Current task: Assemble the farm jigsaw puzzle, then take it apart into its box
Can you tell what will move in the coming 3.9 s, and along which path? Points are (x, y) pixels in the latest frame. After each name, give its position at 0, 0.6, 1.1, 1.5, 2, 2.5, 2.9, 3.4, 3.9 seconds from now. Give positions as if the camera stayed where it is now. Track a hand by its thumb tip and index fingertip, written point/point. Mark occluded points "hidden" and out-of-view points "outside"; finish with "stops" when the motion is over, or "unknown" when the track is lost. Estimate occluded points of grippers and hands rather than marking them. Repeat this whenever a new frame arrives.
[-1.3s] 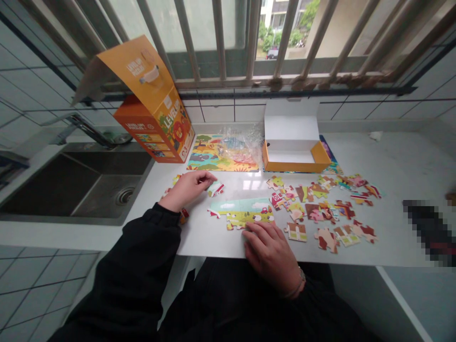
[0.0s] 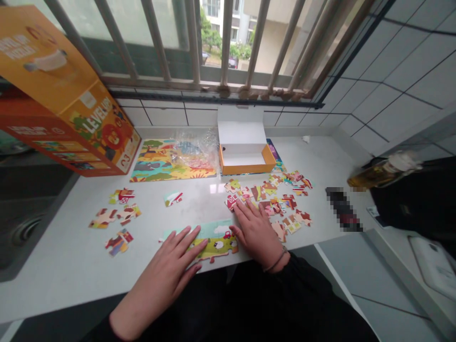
assembled sky and field puzzle section: (212, 241) (217, 232) (189, 238) stops
barn roof peak puzzle piece: (306, 183) (306, 183) (315, 183) (315, 183) (195, 246) (161, 238) (164, 238) stops
left hand: (197, 262)/(209, 242) (209, 257)/(217, 235) (213, 253)/(220, 233) (205, 258)/(211, 252) (202, 249)/(198, 235) (169, 238)/(164, 227) (170, 236)/(165, 228) (171, 240)/(174, 232) (170, 210)/(170, 197)
right hand: (232, 226)/(232, 208) (241, 230)/(237, 214) (313, 186)/(317, 179) (313, 186)/(320, 177) (211, 244)/(199, 239) (213, 241)/(206, 230) stops

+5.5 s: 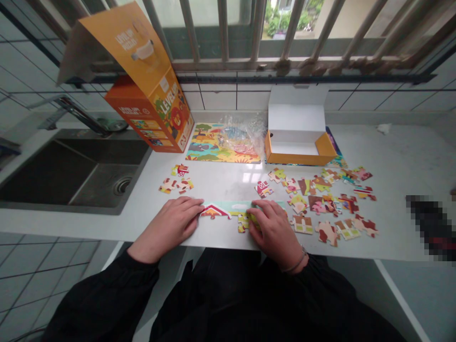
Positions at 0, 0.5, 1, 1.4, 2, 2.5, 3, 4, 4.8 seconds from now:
assembled sky and field puzzle section: (242, 212) (242, 212) (242, 212) (242, 212) (242, 212) (248, 212) (259, 211) (257, 192) (257, 189)
sky and roof edge puzzle piece: hidden hidden hidden hidden hidden (197, 208) (194, 200) (198, 184) (202, 180)
barn roof peak puzzle piece: (212, 210) (212, 210) (212, 210) (212, 210) (212, 210) (212, 210) (210, 202) (212, 185) (217, 181)
brown and green fence puzzle piece: (304, 224) (304, 224) (304, 224) (304, 224) (304, 224) (304, 224) (304, 224) (304, 224) (288, 227)
red barn door puzzle piece: (264, 189) (264, 189) (264, 189) (264, 189) (264, 189) (268, 186) (281, 187) (298, 188) (298, 188)
left hand: (196, 219)/(207, 211) (200, 223)/(211, 212) (202, 224)/(209, 211) (203, 224)/(209, 211) (210, 227)/(210, 209) (259, 245)/(267, 221) (250, 238)/(263, 219) (244, 212)/(252, 196) (239, 220)/(243, 203)
right hand: (252, 221)/(247, 213) (252, 221)/(248, 214) (252, 220)/(248, 213) (251, 221)/(248, 214) (252, 221)/(248, 212) (261, 209)/(260, 193) (276, 214)/(274, 196) (334, 213)/(329, 199) (298, 249)/(290, 232)

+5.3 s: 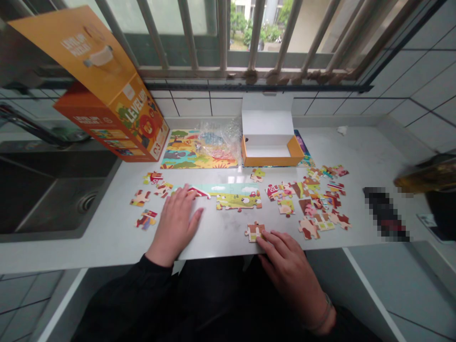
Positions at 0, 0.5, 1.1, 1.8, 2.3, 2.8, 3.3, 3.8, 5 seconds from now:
brown and green fence puzzle piece: (255, 233) (252, 242) (255, 215) (252, 213) (243, 226) (227, 228) (212, 232) stops
cream and brown cow puzzle piece: (309, 229) (309, 229) (309, 229) (309, 229) (309, 229) (300, 227) (292, 224) (282, 232) (348, 200)
brown spotted cow puzzle piece: (341, 220) (341, 220) (341, 220) (341, 220) (341, 220) (341, 220) (341, 220) (341, 220) (316, 215)
left hand: (200, 210)/(196, 194) (203, 215)/(201, 196) (231, 228)/(235, 210) (230, 228)/(235, 210) (236, 238)/(244, 219) (226, 235)/(229, 235) (215, 241)/(214, 238) (216, 239)/(213, 237) (212, 237)/(213, 240)
right hand: (264, 254)/(256, 238) (263, 255)/(255, 249) (264, 230)/(256, 223) (259, 222)/(253, 220) (254, 239)/(246, 236) (290, 221)/(289, 216) (290, 234)/(291, 222) (296, 243)/(287, 236) (320, 214)/(320, 209)

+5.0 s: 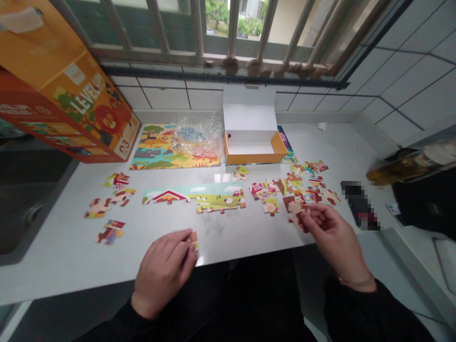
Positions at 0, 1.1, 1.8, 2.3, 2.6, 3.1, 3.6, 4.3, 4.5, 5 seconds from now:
brown spotted cow puzzle piece: (299, 215) (234, 236) (214, 220) (217, 219) (217, 219) (217, 219) (219, 219) stops
right hand: (302, 213)/(303, 208) (240, 249)/(240, 241) (223, 228)/(219, 227) (226, 228)/(221, 226) (228, 229)/(218, 224) (229, 227)/(217, 216) (223, 231)/(218, 207) (253, 216)/(252, 206) (276, 212)/(283, 202) (288, 199)/(285, 187)

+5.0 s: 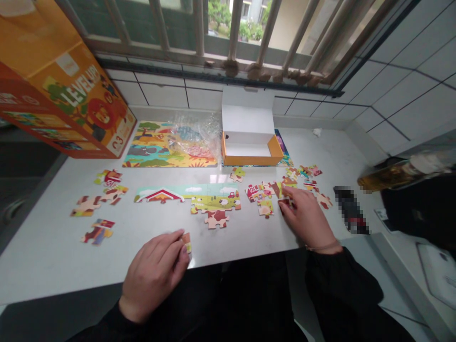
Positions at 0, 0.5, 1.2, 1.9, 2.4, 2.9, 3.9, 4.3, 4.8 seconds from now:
cream and brown cow puzzle piece: (324, 200) (324, 200) (324, 200) (324, 200) (329, 198) (304, 201) (244, 237) (240, 238) (246, 242)
pink and yellow puzzle piece: (264, 190) (266, 189) (247, 232) (263, 183) stops
right hand: (283, 203)/(281, 190) (270, 194)/(267, 184) (256, 239)/(251, 232) (279, 199)/(278, 193) (324, 203)/(330, 195) (302, 204)/(304, 198) (252, 230)/(242, 224) (241, 247)/(239, 231) (249, 252)/(250, 246)

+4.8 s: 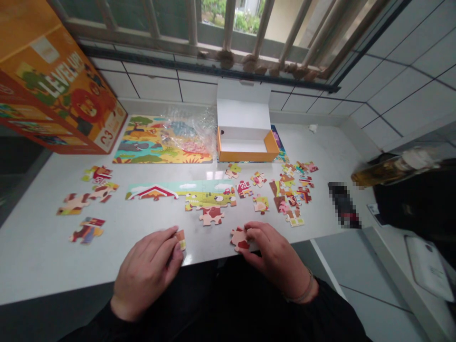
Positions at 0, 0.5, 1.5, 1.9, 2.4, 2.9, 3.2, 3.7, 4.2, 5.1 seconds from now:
brown and green fence puzzle piece: (180, 240) (173, 244) (221, 244) (231, 237) (225, 236) (224, 233) (243, 232) (259, 228) stops
cream and brown cow puzzle piece: (240, 238) (315, 212) (316, 218) stops
left hand: (178, 247)/(181, 242) (157, 253)/(164, 248) (208, 269)/(219, 258) (209, 255)/(216, 244) (213, 253)/(217, 234) (214, 251)/(219, 232) (214, 250)/(217, 231) (214, 249)/(218, 231) (214, 250)/(218, 233) (71, 213)/(53, 201)
right hand: (244, 248)/(245, 242) (312, 217)/(328, 213) (228, 258)/(222, 246) (238, 247)/(233, 240) (233, 245)/(227, 237) (233, 244)/(227, 235) (251, 238)/(246, 235) (268, 225)/(265, 214) (263, 208)/(263, 200) (267, 224)/(268, 219)

